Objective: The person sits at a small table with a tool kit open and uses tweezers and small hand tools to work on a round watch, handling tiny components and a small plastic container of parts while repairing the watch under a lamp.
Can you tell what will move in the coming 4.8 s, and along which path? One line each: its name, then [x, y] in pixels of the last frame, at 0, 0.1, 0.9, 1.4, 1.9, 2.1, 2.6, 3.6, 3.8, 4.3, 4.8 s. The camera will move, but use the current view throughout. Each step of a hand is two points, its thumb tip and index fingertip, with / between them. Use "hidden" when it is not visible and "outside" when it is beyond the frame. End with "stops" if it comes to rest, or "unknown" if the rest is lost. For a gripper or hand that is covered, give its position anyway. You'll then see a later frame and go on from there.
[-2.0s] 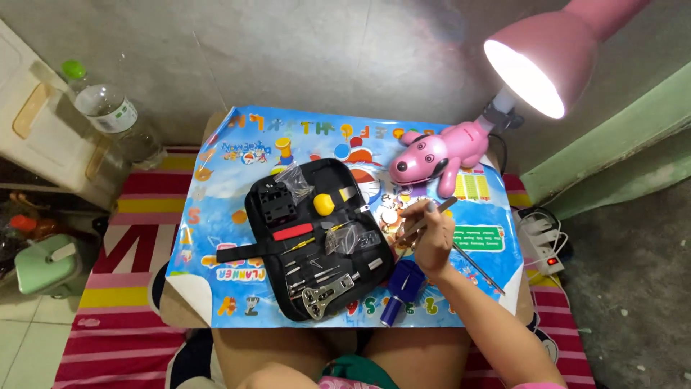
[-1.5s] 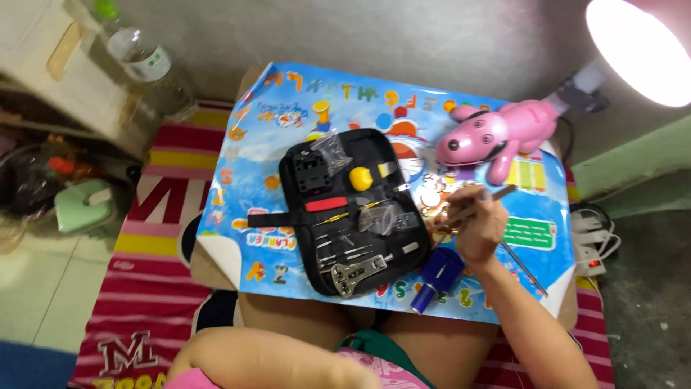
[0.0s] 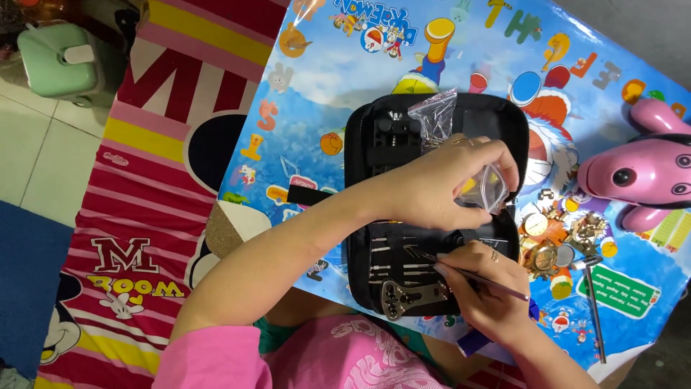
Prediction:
pink metal tweezers: [480, 280] [484, 283] [602, 293] [514, 275] [503, 279] [522, 291] [572, 300] [474, 280] [557, 306] [555, 304] [472, 278]
small clear plastic parts bag: [484, 189] [481, 191] [491, 216] [495, 194] [492, 199] [488, 209] [481, 233] [487, 179] [483, 207] [486, 200] [486, 196]
left hand: [480, 215]/[503, 190] [478, 210]/[502, 191] [486, 236]/[514, 223] [512, 227]/[525, 196] [504, 235]/[526, 201] [486, 235]/[521, 216] [474, 264]/[514, 244] [506, 220]/[536, 180] [483, 235]/[527, 219] [490, 230]/[532, 208] [489, 233]/[523, 204]
right hand: [443, 271]/[442, 262] [449, 277]/[451, 270] [575, 277]/[585, 273] [474, 275]/[473, 264] [463, 274]/[464, 264] [476, 283]/[473, 272] [526, 266]/[546, 269] [442, 278]/[442, 272] [529, 303]/[535, 297] [512, 298]/[523, 292] [438, 272]/[437, 263]

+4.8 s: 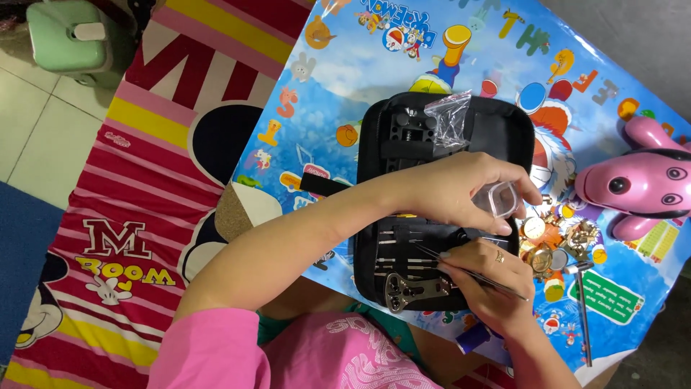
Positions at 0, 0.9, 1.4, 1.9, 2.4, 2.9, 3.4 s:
pink metal tweezers: [477, 276] [586, 290] [476, 278] [590, 294] [543, 294] [502, 302] [497, 300]
small clear plastic parts bag: [497, 199] [496, 222] [496, 205] [484, 224] stops
left hand: [498, 233]/[532, 208] [481, 237]/[530, 237] [492, 228]/[529, 223] [468, 235]/[509, 243] [475, 238]/[509, 234] stops
right hand: [444, 269]/[445, 260] [547, 271]/[567, 266] [446, 270]/[446, 263] [562, 286]/[569, 284] [513, 298]/[521, 294] [465, 296]/[460, 292] [461, 295]/[455, 288]

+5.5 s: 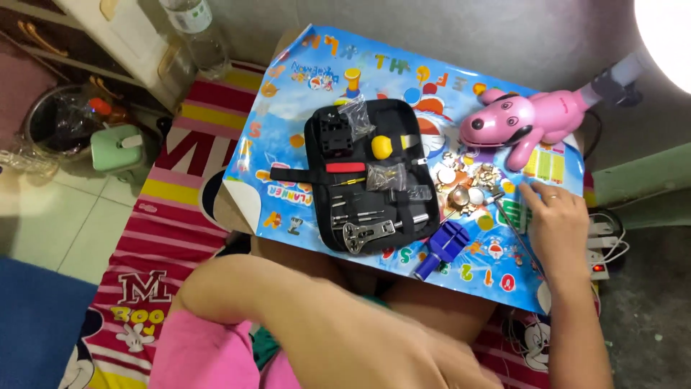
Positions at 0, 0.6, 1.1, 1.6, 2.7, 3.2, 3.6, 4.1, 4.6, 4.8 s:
small clear plastic parts bag: [385, 176] [396, 169] [397, 143] [407, 140] hidden hidden hidden hidden hidden hidden
black zip tool kit case: [370, 175] [370, 175] [370, 175] [370, 175] [370, 175] [370, 175] [370, 175] [364, 177] [335, 159] [328, 150]
blue watch link remover: [444, 246] [444, 246] [444, 246] [444, 246] [444, 246] [444, 246] [444, 246] [444, 251] [408, 225] [391, 215]
left hand: [432, 363]/[492, 377] [393, 184]/[390, 174] [395, 165]/[391, 160] [406, 151]/[400, 151] [410, 124]/[397, 120] unknown
right hand: [534, 207]/[526, 185] [418, 150]/[418, 142] [403, 169]/[406, 153] [417, 159]/[414, 159] [447, 140]/[444, 141] unknown

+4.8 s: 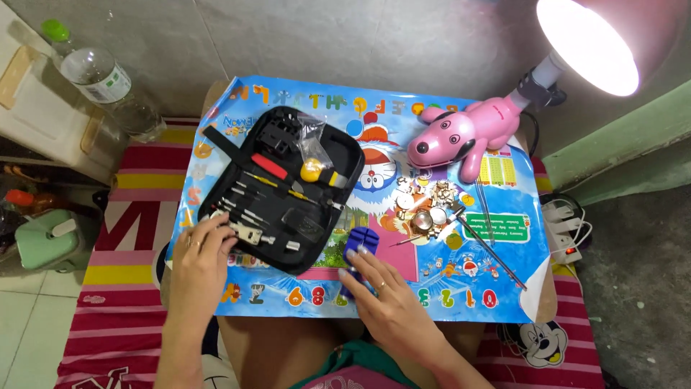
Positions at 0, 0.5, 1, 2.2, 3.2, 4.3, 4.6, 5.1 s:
round gold watch case: [421, 220] [421, 220] [422, 219] [408, 214] [390, 225] [383, 218] [397, 221] [405, 228]
left hand: [231, 241]/[230, 232] [393, 273]/[388, 221] [409, 223]/[405, 186] [397, 217]/[400, 203] [389, 218]/[381, 227] [386, 206]/[384, 215] [392, 230]/[397, 209] [390, 228]/[393, 210]
right hand: [359, 303]/[342, 275] [465, 265]/[464, 254] [429, 236]/[421, 209] [417, 228]/[417, 217] [391, 235]/[389, 229] [391, 220]/[385, 216] [401, 228]/[399, 221] [399, 243]/[412, 214]

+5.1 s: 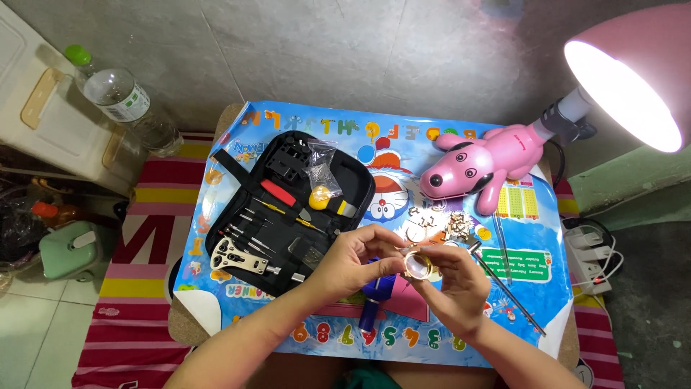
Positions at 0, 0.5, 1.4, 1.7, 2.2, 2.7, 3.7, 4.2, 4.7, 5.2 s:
round gold watch case: [418, 264] [419, 268] [414, 253] [411, 250] [408, 249] [405, 243] [378, 234] stops
small round watch movement: hidden hidden hidden hidden hidden hidden [414, 235] [415, 234] [399, 234] [376, 232]
left hand: [401, 270]/[405, 248] [402, 271]/[405, 253] [395, 252]/[402, 252] [393, 259]/[399, 251] [394, 249]/[398, 253] [394, 244]/[394, 232] [382, 227]/[373, 230] [374, 228]/[375, 218] [369, 231]/[374, 220] [368, 230]/[372, 221]
right hand: [411, 281]/[426, 251] [411, 285]/[423, 255] [419, 269]/[418, 249] [427, 261]/[411, 249] [427, 251]/[406, 254] [418, 250]/[410, 245] [427, 224]/[422, 225] [419, 241]/[416, 228] [397, 231]/[398, 232] [444, 211]/[430, 210]

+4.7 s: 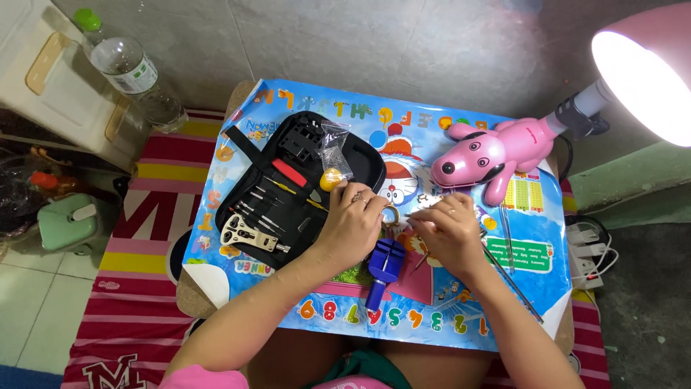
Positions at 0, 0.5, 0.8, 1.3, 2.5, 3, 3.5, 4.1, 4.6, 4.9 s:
small round watch movement: [410, 218] [388, 213] stops
left hand: [380, 214]/[386, 203] [379, 213]/[384, 204] [382, 211]/[387, 201] [386, 206]/[387, 203] [384, 209]/[383, 206] [391, 221]/[386, 215] [406, 245]/[408, 218] [403, 237]/[403, 231] [403, 221]/[405, 218] [389, 197]/[391, 195]
right hand: [409, 215]/[410, 216] [457, 197]/[443, 195] [465, 199]/[454, 195] [458, 203]/[452, 200] [422, 227]/[423, 217] [412, 243]/[412, 235] [407, 237]/[407, 233] [407, 235]/[413, 235] [397, 240]/[404, 244] [420, 222]/[422, 227]

